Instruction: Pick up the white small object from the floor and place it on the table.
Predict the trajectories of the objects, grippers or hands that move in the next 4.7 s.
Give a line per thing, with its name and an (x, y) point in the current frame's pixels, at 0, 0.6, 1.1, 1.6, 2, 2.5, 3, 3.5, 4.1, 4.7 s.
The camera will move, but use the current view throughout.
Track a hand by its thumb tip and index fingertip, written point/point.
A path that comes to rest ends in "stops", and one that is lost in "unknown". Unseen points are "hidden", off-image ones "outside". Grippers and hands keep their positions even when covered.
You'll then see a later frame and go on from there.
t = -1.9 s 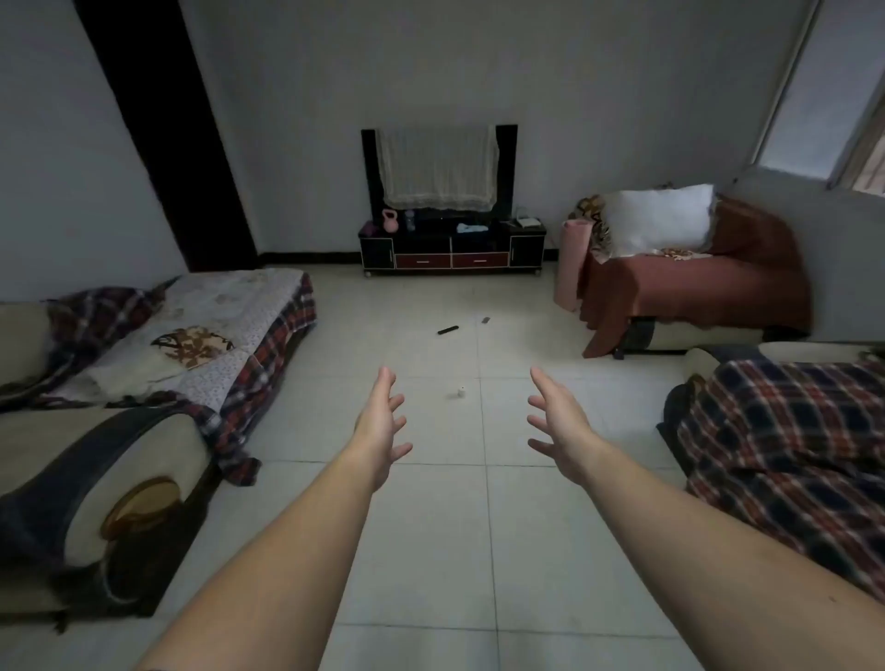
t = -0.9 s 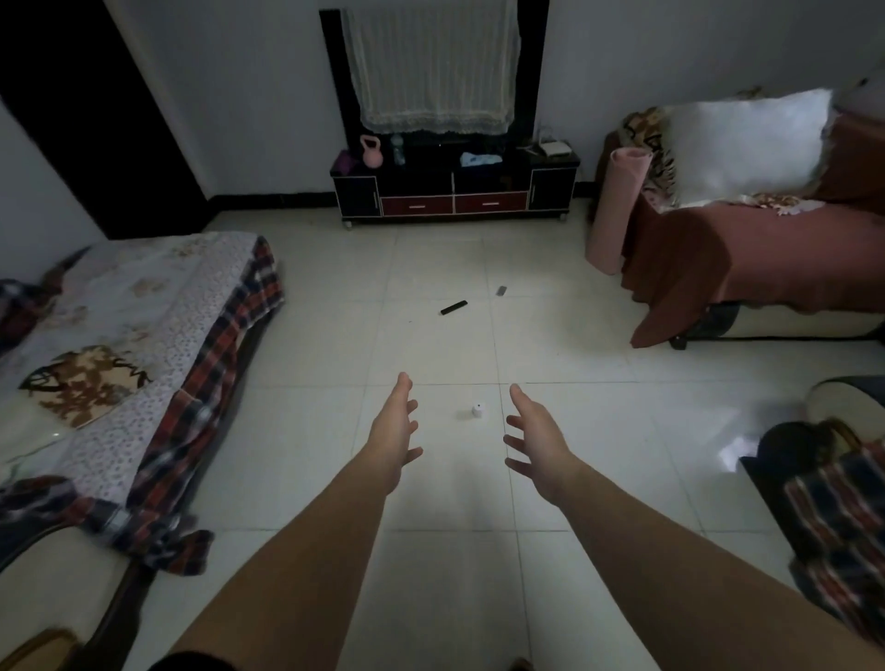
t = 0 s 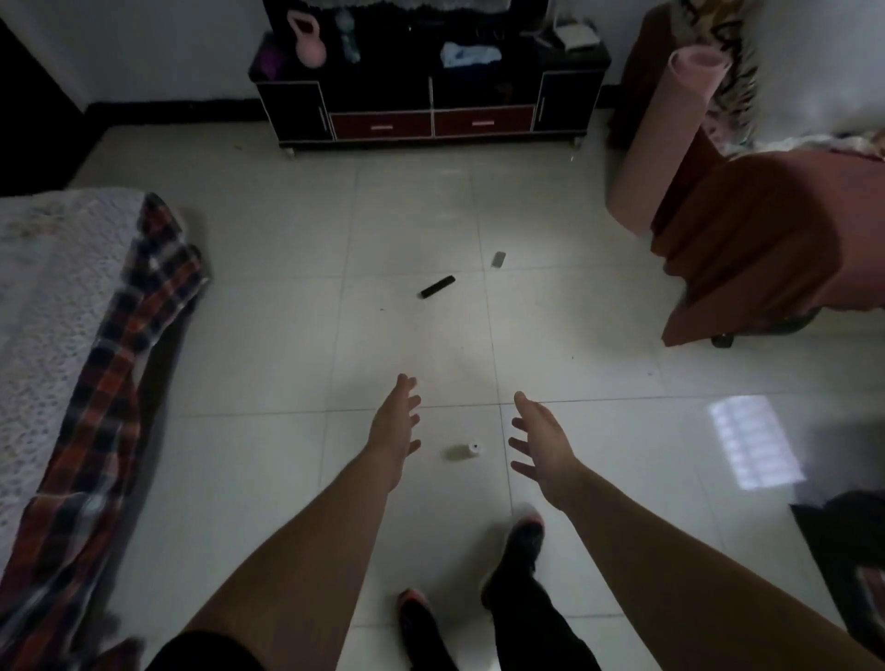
small white round bottle: (473, 450) (473, 450) (474, 448) (474, 389) (482, 236) (497, 109) (565, 76) (815, 264) outside hidden
left hand: (403, 376)/(417, 379) (440, 384)/(442, 383) (438, 432)/(438, 433) (430, 388)/(430, 386) (430, 247)/(432, 245) (431, 94)/(434, 113) (496, 46)/(506, 67) (800, 179)/(801, 221) outside unknown
right hand: (518, 394)/(515, 403) (481, 392)/(496, 398) (467, 454)/(472, 433) (469, 395)/(473, 381) (468, 247)/(479, 233) (474, 122)/(493, 109) (540, 81)/(564, 78) (776, 254)/(812, 263) outside unknown

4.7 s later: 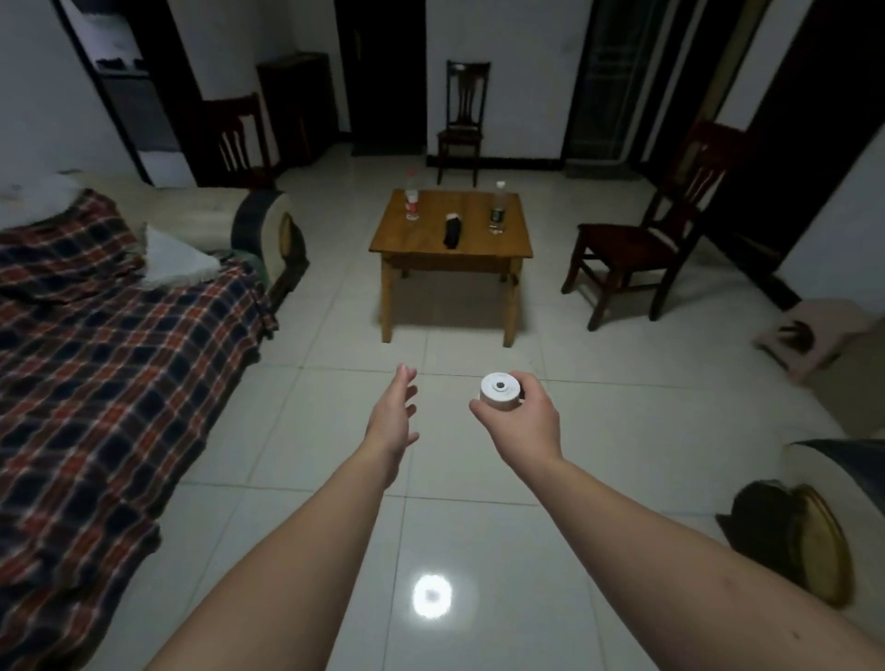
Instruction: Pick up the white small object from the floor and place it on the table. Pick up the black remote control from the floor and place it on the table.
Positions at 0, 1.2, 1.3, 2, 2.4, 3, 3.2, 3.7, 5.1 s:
small white round bottle: (499, 390) (503, 192) (508, 186) (493, 175) (479, 195) (478, 230) (478, 229) (476, 204) hidden
left hand: (402, 364)/(414, 369) (456, 181)/(460, 195) (460, 178)/(463, 192) (455, 171)/(456, 184) (446, 182)/(447, 196) (448, 206)/(445, 220) (448, 206)/(446, 219) (419, 180)/(419, 195) (462, 303)/(447, 336)
right hand: (474, 399)/(497, 380) (491, 205)/(505, 200) (495, 200)/(507, 194) (486, 188)/(495, 184) (475, 205)/(482, 203) (476, 242)/(480, 239) (473, 242)/(479, 239) (444, 203)/(446, 199) (407, 301)/(396, 334)

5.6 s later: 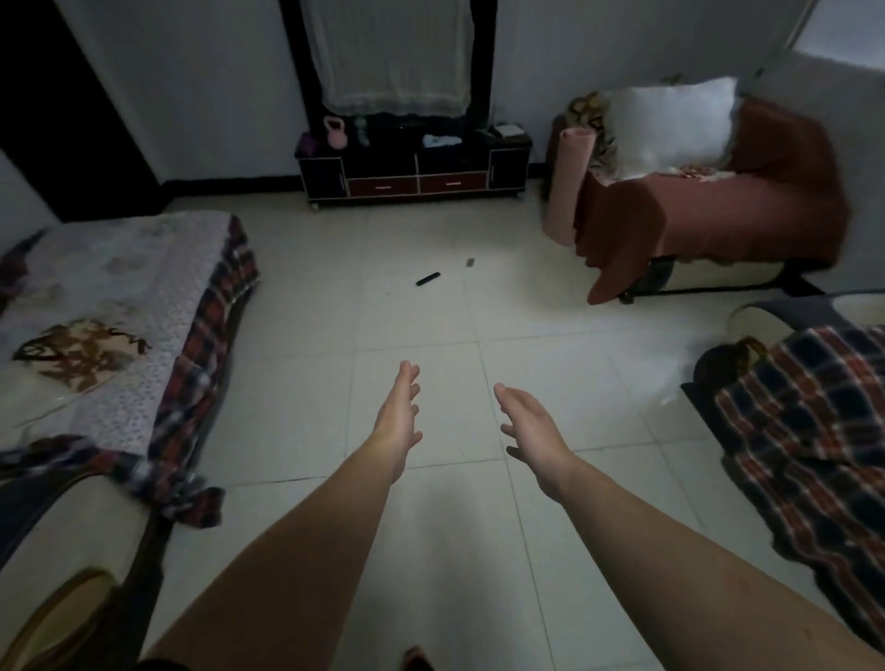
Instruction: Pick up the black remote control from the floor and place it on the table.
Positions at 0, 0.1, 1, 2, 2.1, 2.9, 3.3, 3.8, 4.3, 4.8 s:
black remote control: (427, 278) (427, 278) (427, 278) (427, 278) (427, 278) (427, 278) (427, 278) (433, 274) (444, 201) (476, 101)
left hand: (406, 359)/(418, 364) (383, 337)/(395, 344) (356, 200)/(363, 212) (353, 130)/(359, 144) (357, 127)/(362, 140) (396, 177)/(400, 188) (408, 252)/(411, 260) (426, 244)/(429, 251) (423, 175)/(426, 184) (456, 78)/(460, 90)
right hand: (498, 380)/(497, 388) (467, 350)/(475, 364) (431, 205)/(428, 226) (410, 141)/(410, 152) (413, 140)/(413, 151) (432, 182)/(434, 195) (428, 268)/(430, 274) (431, 268)/(436, 269) (439, 199)/(443, 200) (471, 102)/(477, 99)

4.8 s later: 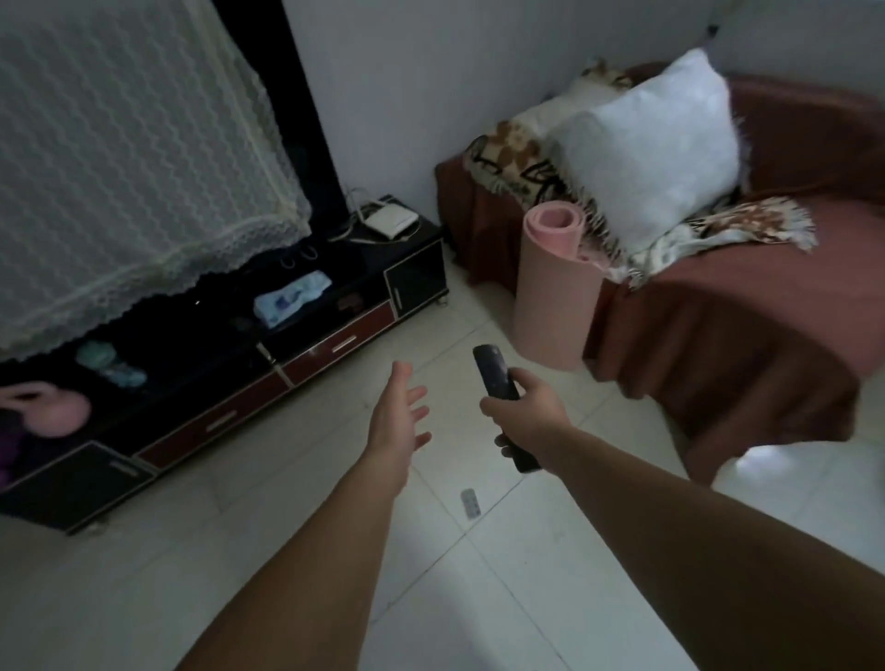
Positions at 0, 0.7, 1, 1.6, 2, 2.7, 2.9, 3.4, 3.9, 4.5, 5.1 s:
black remote control: (506, 407) (780, 518) outside hidden hidden hidden hidden hidden hidden hidden hidden
left hand: (400, 358)/(412, 360) (639, 340)/(653, 351) outside unknown
right hand: (488, 410)/(493, 382) (744, 500)/(772, 502) outside unknown

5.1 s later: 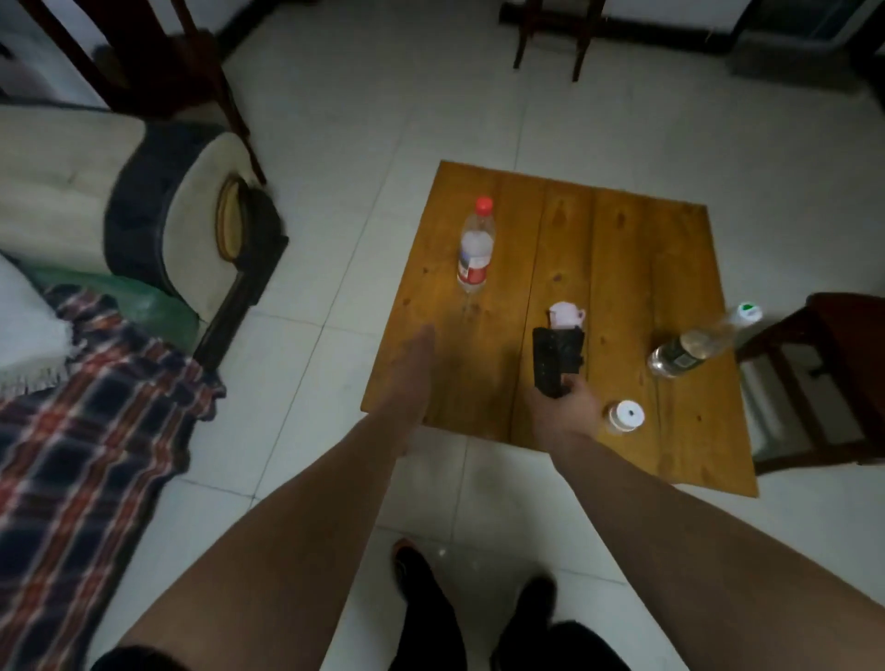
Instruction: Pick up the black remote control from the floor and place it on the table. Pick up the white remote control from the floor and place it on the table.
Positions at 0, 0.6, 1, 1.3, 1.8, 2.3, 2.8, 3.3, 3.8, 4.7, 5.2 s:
black remote control: (549, 379) (500, 375) (497, 368) (501, 395) (501, 395) hidden hidden hidden hidden hidden hidden
left hand: (438, 318)/(434, 327) (457, 330)/(455, 345) (434, 325)/(437, 337) (319, 285)/(331, 298) outside unknown
right hand: (529, 384)/(549, 377) (486, 385)/(510, 377) (478, 373)/(509, 363) (408, 301)/(433, 269) (89, 412)/(114, 402) unknown

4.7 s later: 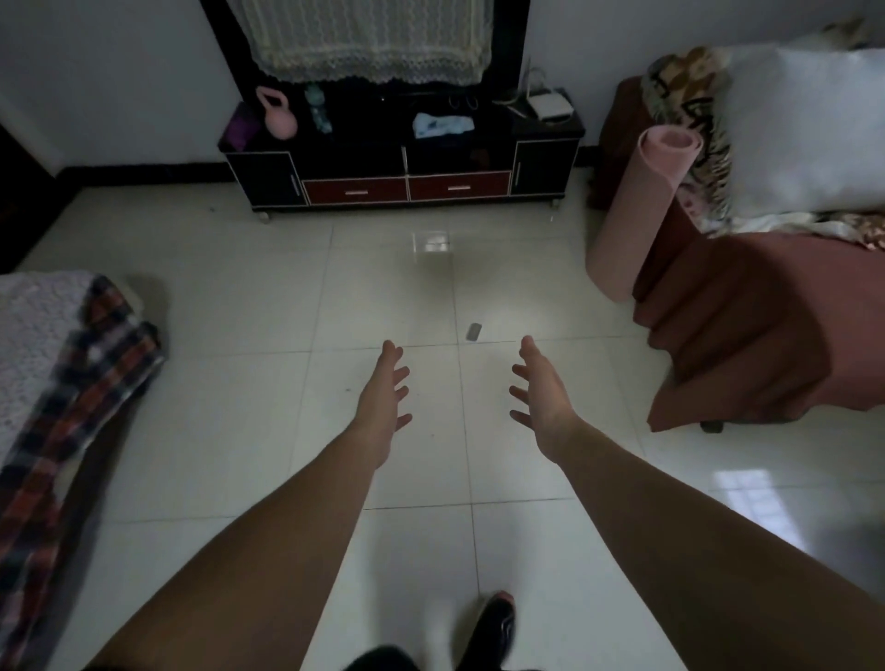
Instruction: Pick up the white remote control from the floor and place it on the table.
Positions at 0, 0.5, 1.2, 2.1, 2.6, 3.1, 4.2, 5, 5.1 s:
small flat white remote control: (473, 331) (473, 331) (473, 331) (475, 328) (490, 273) (548, 115) (565, 197) outside outside
left hand: (390, 342)/(402, 347) (380, 222)/(391, 238) (431, 169)/(435, 186) (447, 301)/(446, 309) (458, 251)/(459, 259) (524, 73)/(528, 86) (595, 93)/(618, 134) outside outside
right hand: (529, 339)/(515, 349) (479, 217)/(476, 235) (498, 185)/(496, 208) (471, 326)/(480, 331) (488, 271)/(495, 274) (546, 112)/(545, 122) (572, 190)/(569, 208) outside outside

